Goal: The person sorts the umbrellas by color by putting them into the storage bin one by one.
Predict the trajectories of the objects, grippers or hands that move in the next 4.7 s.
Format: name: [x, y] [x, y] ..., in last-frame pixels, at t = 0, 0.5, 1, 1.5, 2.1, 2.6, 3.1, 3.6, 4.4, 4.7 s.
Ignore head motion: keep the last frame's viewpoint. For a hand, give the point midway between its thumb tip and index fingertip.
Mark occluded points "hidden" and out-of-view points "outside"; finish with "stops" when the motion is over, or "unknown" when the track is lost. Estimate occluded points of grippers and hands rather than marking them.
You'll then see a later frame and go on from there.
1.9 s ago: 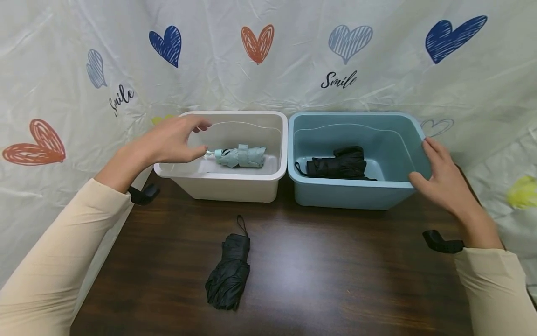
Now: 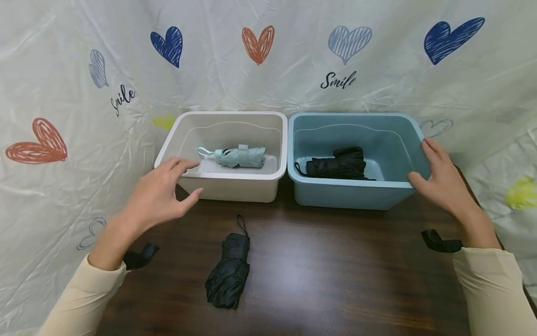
left hand: [207, 178] [213, 199] [223, 219] [232, 238] [237, 245] [240, 250] [240, 256] [243, 257] stops

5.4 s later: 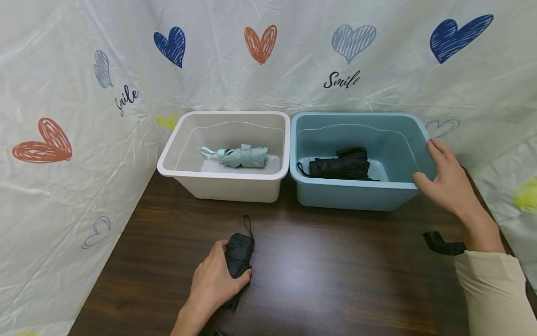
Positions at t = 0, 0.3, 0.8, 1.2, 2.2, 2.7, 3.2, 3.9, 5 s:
black folded umbrella: [237, 268] [237, 268] [236, 266] [236, 266] [235, 263] [237, 262] [235, 259] [230, 251] [223, 243]
left hand: [245, 258] [246, 257] [246, 257] [246, 256] [245, 252] [248, 251] [246, 246] [241, 237] [233, 230]

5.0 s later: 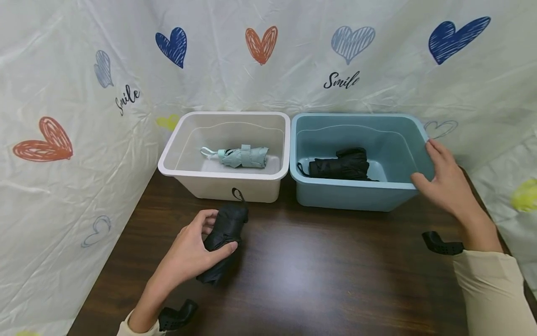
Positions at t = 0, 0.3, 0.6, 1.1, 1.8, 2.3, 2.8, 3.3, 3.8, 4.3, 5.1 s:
black folded umbrella: [223, 242] [222, 240] [224, 237] [227, 235] [229, 228] [233, 221] [238, 214] [241, 208] [244, 202] [252, 197] [259, 186]
left hand: [234, 229] [232, 227] [234, 225] [238, 222] [239, 216] [245, 209] [251, 202] [253, 197] [256, 189] [263, 186] [269, 174]

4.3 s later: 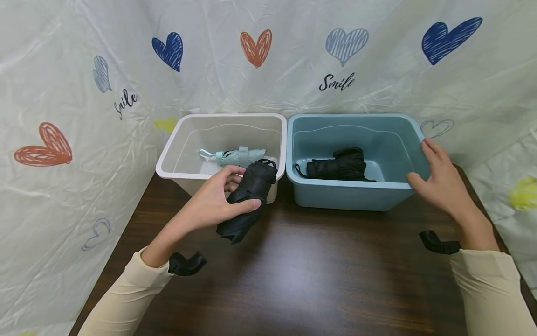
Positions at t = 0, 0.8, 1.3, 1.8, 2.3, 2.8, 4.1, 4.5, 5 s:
black folded umbrella: [248, 199] [254, 189] [262, 180] [266, 171] [270, 163] [277, 161] [295, 150] [305, 149] [311, 146]
left hand: [259, 187] [265, 176] [271, 167] [275, 158] [281, 150] [289, 147] [308, 137] [317, 135] [324, 132]

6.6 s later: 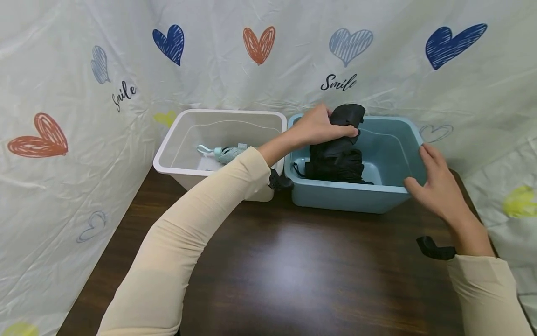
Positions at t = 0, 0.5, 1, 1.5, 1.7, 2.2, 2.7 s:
black folded umbrella: [337, 139] [344, 142] [351, 147] [361, 145] [370, 161] [380, 172] [380, 172]
left hand: [350, 130] [357, 135] [362, 129] [372, 126] [378, 126] [351, 128] [320, 136]

